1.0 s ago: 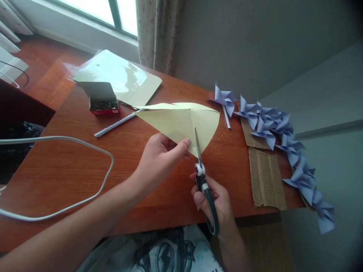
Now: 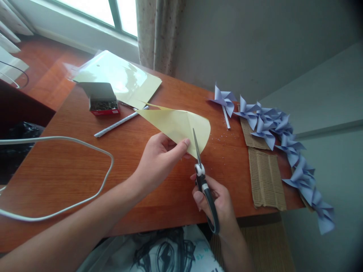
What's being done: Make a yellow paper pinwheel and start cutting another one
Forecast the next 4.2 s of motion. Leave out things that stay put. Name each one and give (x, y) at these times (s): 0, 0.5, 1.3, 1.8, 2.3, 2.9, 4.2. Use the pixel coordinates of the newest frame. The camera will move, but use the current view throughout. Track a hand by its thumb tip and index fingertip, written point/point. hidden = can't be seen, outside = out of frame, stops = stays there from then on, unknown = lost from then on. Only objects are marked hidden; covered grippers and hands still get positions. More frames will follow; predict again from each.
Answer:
yellow square paper with diagonal cuts: (181, 125) (185, 128) (187, 131) (186, 132) (186, 131) (185, 131) (188, 138)
left hand: (196, 142)/(191, 147) (197, 145)/(193, 152) (198, 147)/(195, 158) (200, 149)/(197, 158) (199, 148)/(198, 157) (199, 148)/(195, 157) (198, 149)/(199, 148)

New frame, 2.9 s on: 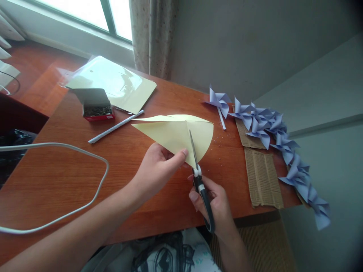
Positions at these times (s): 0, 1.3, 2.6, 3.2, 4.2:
yellow square paper with diagonal cuts: (180, 134) (183, 142) (184, 138) (184, 137) (179, 141)
left hand: (194, 151)/(190, 160) (193, 152)/(195, 151) (195, 152)/(198, 148) (195, 152)/(198, 149) (192, 151)/(192, 149)

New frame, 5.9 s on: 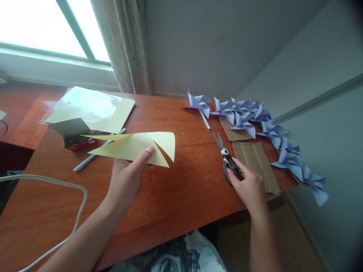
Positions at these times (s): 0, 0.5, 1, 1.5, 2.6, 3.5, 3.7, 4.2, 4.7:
yellow square paper with diagonal cuts: (141, 144) (141, 145) (141, 145) (142, 145) (145, 148) (150, 150) (148, 149) (172, 144) (179, 142)
left hand: (156, 147)/(153, 144) (155, 147)/(154, 144) (155, 147)/(154, 141) (156, 148)/(156, 144) (157, 150)/(157, 145) (161, 152)/(162, 149) (159, 152)/(161, 149) (174, 160)/(174, 154) (153, 144)/(153, 148)
right hand: (229, 170)/(232, 159) (226, 167)/(229, 159) (225, 168)/(228, 159) (224, 168)/(230, 156) (230, 165)/(228, 171) (206, 220)/(206, 214) (201, 147)/(192, 163) (187, 136)/(185, 132) (195, 136)/(193, 132)

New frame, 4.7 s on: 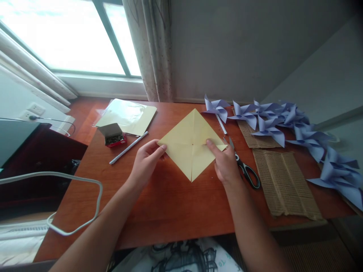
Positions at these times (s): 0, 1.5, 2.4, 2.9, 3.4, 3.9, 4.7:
yellow square paper with diagonal cuts: (192, 145) (177, 167) (179, 179) stops
left hand: (168, 146)/(169, 149) (171, 146)/(170, 147) (187, 153)/(188, 156) (191, 151)/(189, 157) (191, 151)/(188, 157) (190, 153)/(189, 157) (190, 155)/(189, 158)
right hand: (207, 140)/(207, 136) (192, 151)/(187, 151) (191, 150)/(187, 152) (189, 151)/(185, 152) (189, 150)/(187, 149) (188, 152)/(188, 151) (188, 152)/(188, 153)

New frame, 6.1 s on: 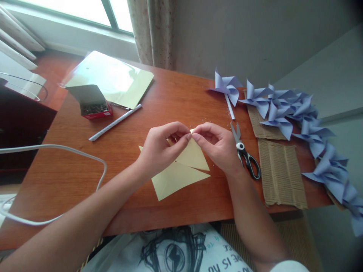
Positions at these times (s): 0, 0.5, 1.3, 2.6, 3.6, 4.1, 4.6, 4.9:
yellow square paper with diagonal cuts: (177, 168) (179, 170) (181, 167) (180, 168) (180, 165) stops
right hand: (193, 136)/(193, 136) (195, 136)/(192, 140) (194, 135)/(191, 136) (194, 136)/(187, 135) (192, 137)/(194, 136) (194, 136)/(196, 136) (201, 133)/(200, 133) (245, 150)/(246, 142)

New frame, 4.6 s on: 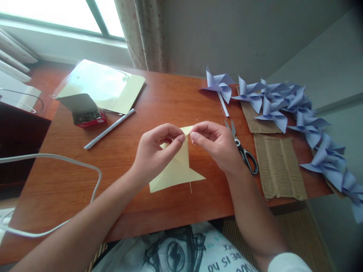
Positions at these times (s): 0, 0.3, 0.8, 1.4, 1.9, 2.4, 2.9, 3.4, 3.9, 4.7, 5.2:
yellow square paper with diagonal cuts: (177, 165) (175, 165) (180, 166) (183, 165) (187, 164) (188, 164) (187, 165) (187, 164) (180, 162) stops
black and white scissors: (238, 145) (238, 145) (236, 147) (216, 154) (213, 155) (213, 155) (213, 154) (218, 152) (232, 140) (237, 144) (235, 142)
left hand: (186, 140)/(185, 141) (186, 140)/(185, 141) (188, 140)/(186, 142) (193, 146)/(195, 145) (193, 149)/(200, 151) (193, 150)/(199, 151) (194, 149)/(199, 150) (195, 147)/(196, 149) (188, 140)/(186, 141) stops
right hand: (193, 134)/(193, 134) (239, 147)/(240, 139) (235, 162)/(243, 151) (210, 174)/(216, 148) (215, 169)/(219, 144) (218, 168)/(220, 145) (217, 166)/(219, 145) (213, 167)/(218, 145) (235, 149)/(218, 147) (238, 156)/(242, 146) (217, 158)/(219, 144)

